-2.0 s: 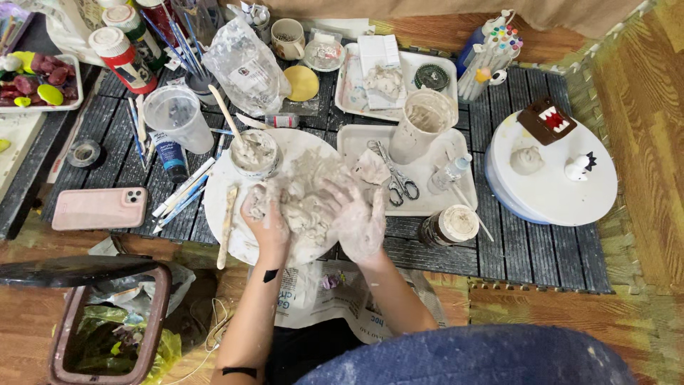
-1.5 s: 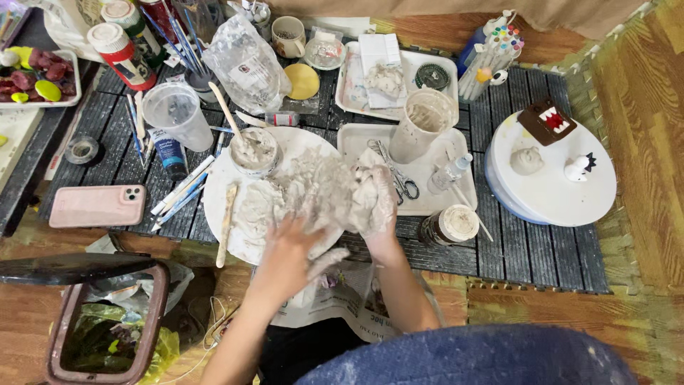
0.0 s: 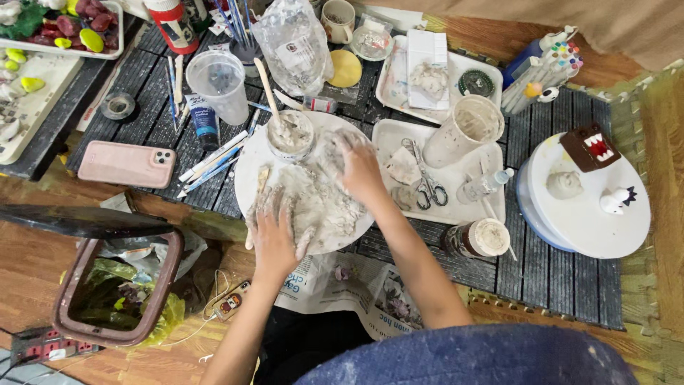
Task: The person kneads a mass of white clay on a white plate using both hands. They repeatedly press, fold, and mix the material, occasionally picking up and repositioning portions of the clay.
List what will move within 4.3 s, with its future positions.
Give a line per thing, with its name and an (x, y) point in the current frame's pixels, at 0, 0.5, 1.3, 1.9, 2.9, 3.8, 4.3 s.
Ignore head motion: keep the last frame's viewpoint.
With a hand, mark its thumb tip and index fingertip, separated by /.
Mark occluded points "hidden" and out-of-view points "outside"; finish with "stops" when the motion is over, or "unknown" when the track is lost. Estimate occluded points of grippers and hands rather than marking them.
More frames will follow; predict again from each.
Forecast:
lump of white clay: (321, 201) (325, 201) (318, 199) (323, 198) (320, 211) (346, 190) (356, 190)
clay-smeared wooden modeling tool: (261, 184) (257, 185) (267, 164) (266, 171) stops
left hand: (311, 233)/(282, 201) (260, 216)/(246, 197) (233, 175)/(227, 170) (309, 223)/(287, 191) (310, 230)/(281, 196) (346, 217)/(348, 193) (363, 241)/(359, 182)
right hand: (325, 160)/(334, 136) (347, 177)/(355, 155) (350, 199)/(353, 184) (335, 209)/(346, 180) (348, 215)/(343, 199) (429, 178)/(403, 181) (399, 183)/(387, 186)

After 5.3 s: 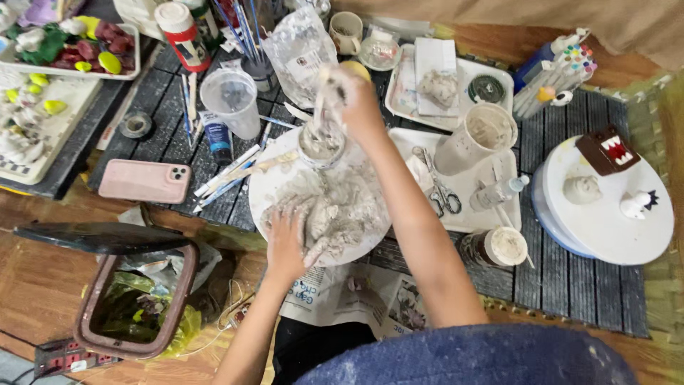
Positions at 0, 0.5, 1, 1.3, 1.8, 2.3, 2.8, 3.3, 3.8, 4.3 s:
lump of white clay: (326, 217) (327, 220) (337, 213) (337, 213) (337, 213) (337, 213) (337, 213) (332, 222) (282, 226) (271, 217)
long wooden clay spatula: (321, 105) (349, 131) (357, 135) (371, 139) (401, 129) (380, 129) (374, 142) (389, 192) (403, 179) (383, 162)
small round tub of clay: (322, 144) (322, 144) (322, 144) (335, 140) (334, 141) (329, 139) (325, 139) (310, 145) stops
left hand: (325, 243)/(301, 209) (331, 245)/(301, 210) (335, 184)/(290, 132) (341, 163)/(302, 98) (344, 164)/(306, 101) (343, 162)/(304, 101) (341, 164)/(303, 104) (337, 246)/(315, 197) (307, 228)/(283, 214) (295, 224)/(245, 205)
right hand: (328, 90)/(326, 75) (381, 107)/(377, 106) (381, 130)/(377, 128) (392, 132)/(387, 130) (426, 119)/(419, 122) (410, 125)/(413, 130) (402, 134)/(398, 136) (398, 196)/(413, 188) (402, 177)/(402, 165) (391, 169)/(383, 156)

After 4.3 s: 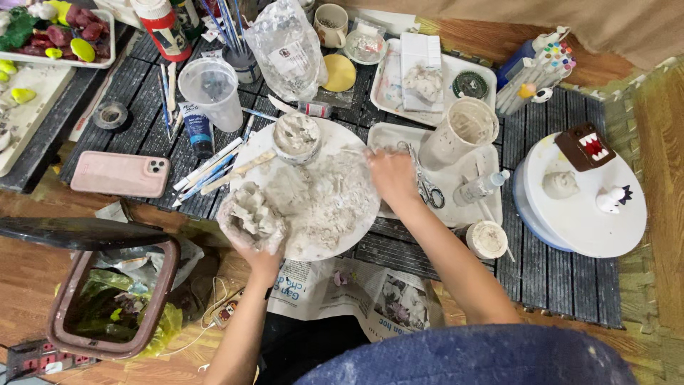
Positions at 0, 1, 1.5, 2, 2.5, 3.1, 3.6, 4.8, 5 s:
lump of white clay: (253, 214) (251, 214) (258, 219) (260, 222) (259, 220) (258, 227) (261, 218) (249, 218) (256, 217)
long wooden clay spatula: (367, 155) hidden hidden (317, 175) (320, 194) (323, 218) (340, 198) (380, 161) (377, 175)
left hand: (279, 220)/(227, 202) (280, 221)/(225, 209) (288, 220)/(234, 207) (291, 228)/(242, 210) (292, 234)/(246, 222) (288, 235)/(237, 224) (281, 229)/(252, 210) (278, 227)/(230, 193) (282, 229)/(225, 212)
right hand: (376, 162)/(367, 150) (374, 173)/(373, 168) (362, 236)/(350, 220) (335, 182)/(336, 179) (362, 207)/(346, 196) (341, 226)/(339, 219) (351, 212)/(345, 189) (378, 170)/(383, 160) (379, 167)/(377, 160)

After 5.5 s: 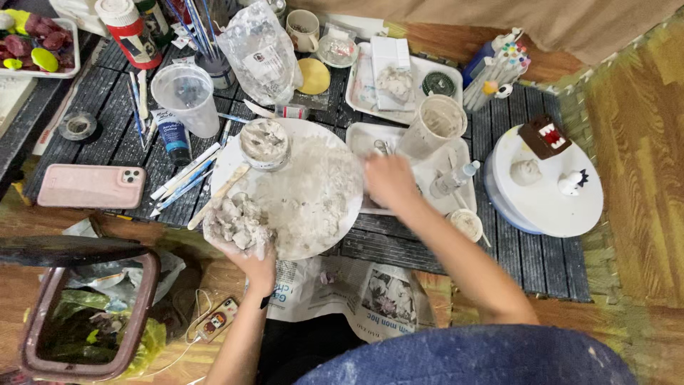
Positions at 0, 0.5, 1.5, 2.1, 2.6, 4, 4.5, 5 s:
lump of white clay: (240, 222) (234, 229) (299, 207) (240, 212) (235, 212) (229, 214) stops
long wooden clay spatula: (352, 205) (347, 238) (329, 215) (364, 160) (348, 234) (340, 195) (327, 139) (335, 169)
left hand: (264, 232)/(202, 229) (267, 237)/(211, 238) (322, 230)/(280, 215) (281, 216)/(203, 210) (270, 221)/(202, 224) (252, 222)/(193, 227) (246, 222)/(198, 220) (252, 229)/(198, 223)
right hand: (366, 176)/(366, 172) (360, 235)/(351, 231) (345, 253)/(338, 221) (384, 171)/(377, 152) (361, 236)/(343, 229) (361, 203)/(325, 183) (347, 154)/(329, 138) (341, 187)/(326, 172)

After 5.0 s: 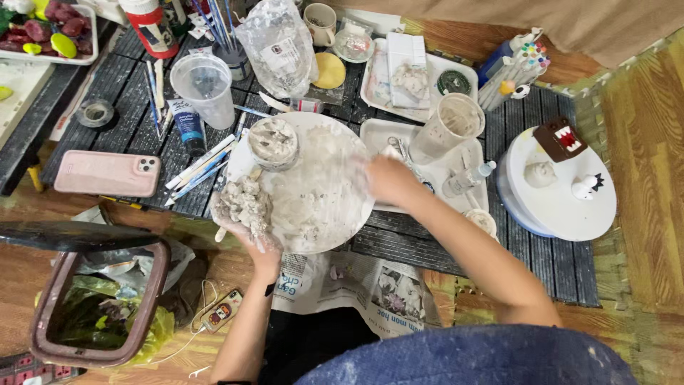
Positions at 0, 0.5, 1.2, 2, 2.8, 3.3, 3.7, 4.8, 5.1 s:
lump of white clay: (246, 202) (242, 205) (307, 206) (222, 202) (233, 207) (233, 207) (233, 202) stops
long wooden clay spatula: (353, 166) (315, 233) (338, 202) (369, 191) (329, 211) (327, 229) (305, 237) (323, 161) (330, 212)
left hand: (267, 223)/(215, 216) (261, 221)/(211, 211) (327, 228)/(280, 202) (260, 204)/(197, 192) (228, 215)/(203, 197) (230, 222)/(203, 199) (224, 221)/(203, 198) (219, 221)/(202, 197) (218, 222)/(203, 197)
right hand: (358, 184)/(343, 169) (347, 236)/(326, 227) (348, 213)/(349, 211) (365, 199)/(365, 183) (338, 216)/(318, 211) (347, 223)/(315, 215) (341, 234)/(301, 237) (339, 173)/(331, 157) (346, 213)/(330, 210)

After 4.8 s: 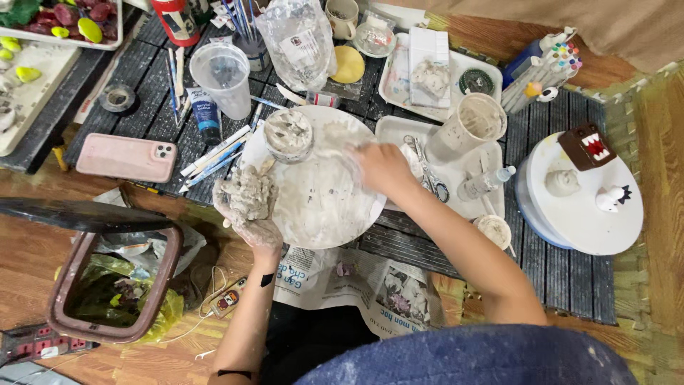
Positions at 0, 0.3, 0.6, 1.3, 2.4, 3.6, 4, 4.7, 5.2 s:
lump of white clay: (247, 194) (245, 192) (251, 195) (259, 195) (264, 194) (266, 197) (297, 198) (301, 179) (286, 167)
long wooden clay spatula: (340, 156) (344, 208) (382, 171) (380, 168) (368, 240) (390, 168) (354, 190) (342, 203) (371, 154)
left hand: (234, 211)/(218, 186) (232, 211)/(219, 185) (235, 213)/(220, 187) (243, 214)/(227, 187) (255, 214)/(236, 187) (254, 220)/(234, 188) (304, 209)/(270, 188) (327, 195)/(281, 173) (314, 194)/(258, 170)
right hand: (355, 170)/(348, 153) (359, 211)/(343, 206) (377, 187)/(371, 171) (382, 186)/(377, 166) (379, 242)/(377, 235) (398, 181)/(386, 169) (375, 204)/(370, 190) (354, 214)/(354, 197) (358, 161)/(362, 137)

